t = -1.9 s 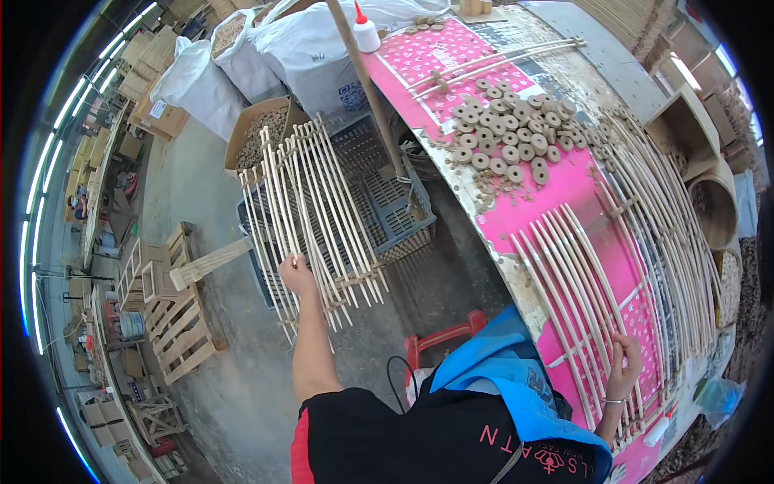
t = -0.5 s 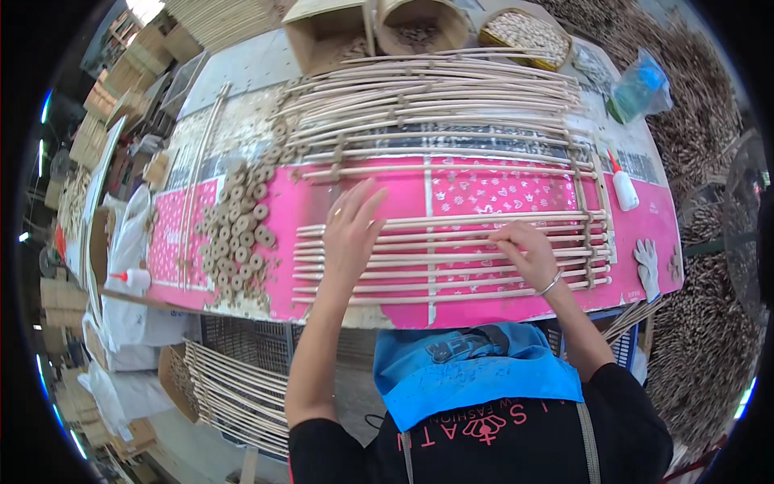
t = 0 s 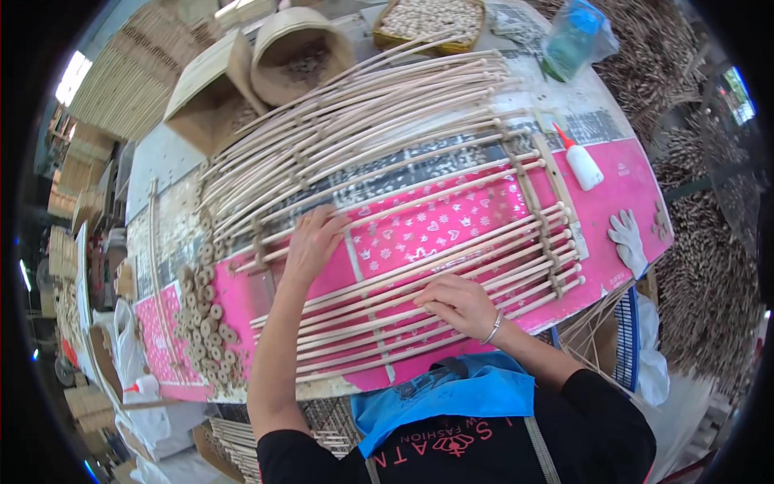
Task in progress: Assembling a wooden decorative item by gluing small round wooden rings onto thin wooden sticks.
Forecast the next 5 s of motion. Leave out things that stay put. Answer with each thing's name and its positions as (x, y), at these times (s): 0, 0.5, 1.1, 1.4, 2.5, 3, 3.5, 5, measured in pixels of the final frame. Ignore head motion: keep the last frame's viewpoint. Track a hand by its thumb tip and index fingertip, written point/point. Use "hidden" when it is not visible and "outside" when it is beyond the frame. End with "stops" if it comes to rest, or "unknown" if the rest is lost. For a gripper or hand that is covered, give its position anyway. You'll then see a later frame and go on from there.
pair of ringed wooden sticks: (387, 206) (333, 245) (280, 481) (300, 479) hidden hidden hidden hidden
thin wooden stick 1: (417, 264) (417, 264) (417, 264) (417, 264) (395, 264) (382, 259) (376, 249) (385, 216)
small wooden ring 1: hidden hidden hidden hidden (229, 338) (214, 318) (237, 305) (258, 260)
left hand: (339, 237)/(343, 224) (286, 312)/(281, 300) (314, 483)/outside (318, 475)/(316, 476) (245, 336)/(229, 323) (227, 325)/(223, 312) (235, 305)/(224, 289) (266, 269)/(258, 251)
right hand: (426, 307)/(419, 301) (426, 309)/(420, 304) (387, 288)/(379, 288) (407, 271)/(403, 266) (422, 267)/(421, 259) (416, 256)/(414, 248) (400, 246)/(397, 238) (393, 214)/(399, 211)

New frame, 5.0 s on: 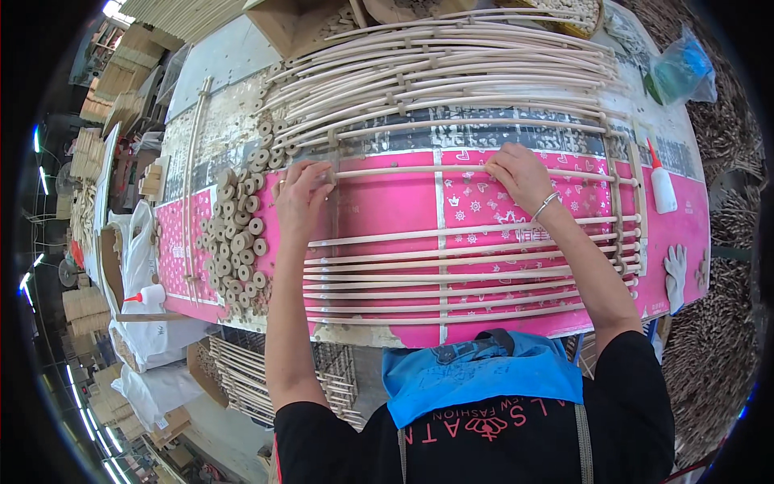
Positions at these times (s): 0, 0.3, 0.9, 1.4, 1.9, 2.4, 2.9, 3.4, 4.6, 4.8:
thin wooden stick 2: (469, 230) (469, 230) (466, 228) (463, 213) (466, 210) (463, 206) (460, 194) (464, 189) (465, 180) (465, 180)
thin wooden stick 3: (469, 250) (469, 250) (469, 250) (469, 250) (469, 250) (469, 250) (469, 250) (469, 250) (468, 237) (463, 229)
small wooden ring 2: hidden hidden (253, 222) (276, 228) (282, 230) (308, 224) (327, 213) (327, 203) stops
left hand: (329, 189)/(326, 167) (304, 193)/(299, 173) (260, 231)/(253, 218) (281, 229)/(273, 219) (288, 234)/(278, 221) (315, 229)/(305, 216) (327, 218)/(318, 204) (325, 209)/(319, 196) (272, 252)/(262, 238) (270, 250)/(263, 237)
right hand: (488, 168)/(493, 168) (499, 175)/(500, 166) (508, 232)/(507, 223) (504, 220)/(503, 214) (509, 217)/(507, 211) (500, 214)/(504, 208) (490, 199)/(497, 195) (481, 197)/(486, 189) (505, 241)/(508, 237) (506, 235)/(506, 230)

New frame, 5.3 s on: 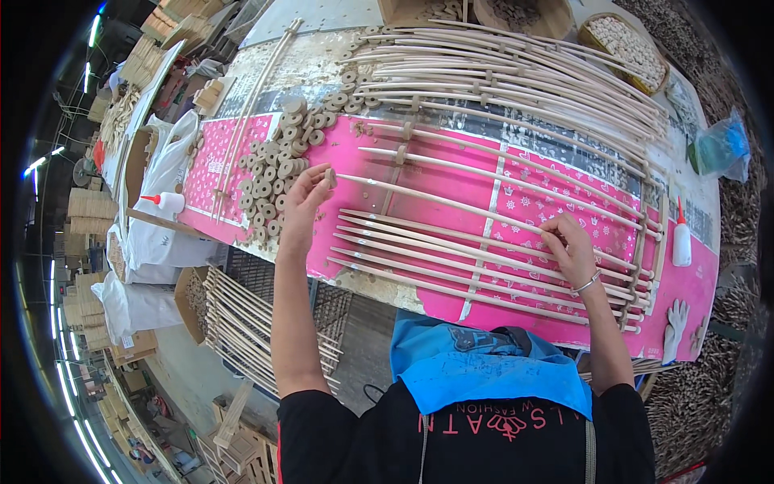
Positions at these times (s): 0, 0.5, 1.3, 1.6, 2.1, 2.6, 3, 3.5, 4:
thin wooden stick 2: (513, 180) (513, 180) (513, 180) (513, 180) (513, 180) (513, 180) (522, 190) (508, 187) (320, 203)
thin wooden stick 3: (504, 219) (506, 216) (509, 206) (505, 205) (512, 209) (518, 209) (531, 209) (507, 201) (323, 224)
small wooden ring 2: (400, 155) (400, 155) (400, 155) (400, 155) (400, 155) (400, 155) (402, 152) (390, 158) (219, 363)
small wooden ring 3: (330, 178) (357, 181) (388, 179) (388, 178) (380, 173) (390, 172) (402, 170) (384, 178) (236, 368)
left hand: (325, 179)/(327, 167) (354, 181)/(335, 154) (376, 188)/(361, 154) (382, 193)/(388, 165) (373, 187)/(378, 161) (396, 186)/(400, 158) (477, 202)/(497, 184) (495, 205)/(501, 194) (292, 291)/(284, 284)
right hand: (545, 234)/(546, 230) (536, 231)/(540, 223) (541, 216)/(545, 213) (538, 216)/(542, 213) (521, 214)/(526, 210) (524, 212)/(529, 207) (551, 230)/(554, 221) (558, 261)/(559, 253) (520, 251)/(516, 248)

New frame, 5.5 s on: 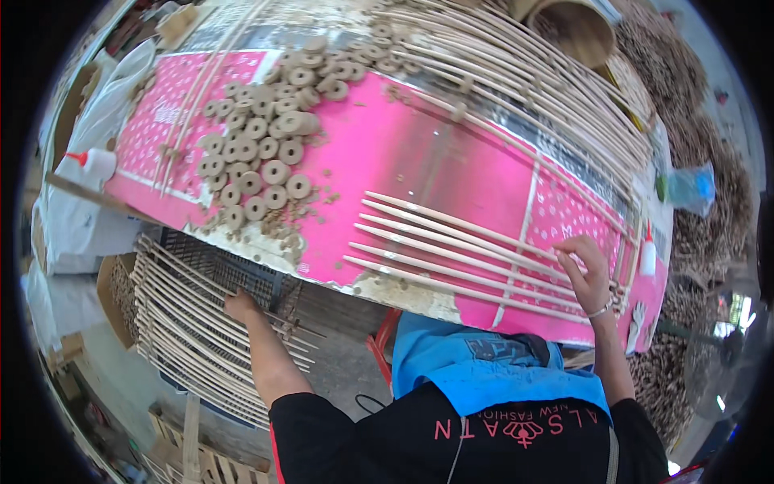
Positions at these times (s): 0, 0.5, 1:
thin wooden stick 4: (514, 242) (497, 237) (486, 219)
left hand: (242, 287)/(233, 291) (219, 268)/(207, 257) (297, 197)/(289, 171)

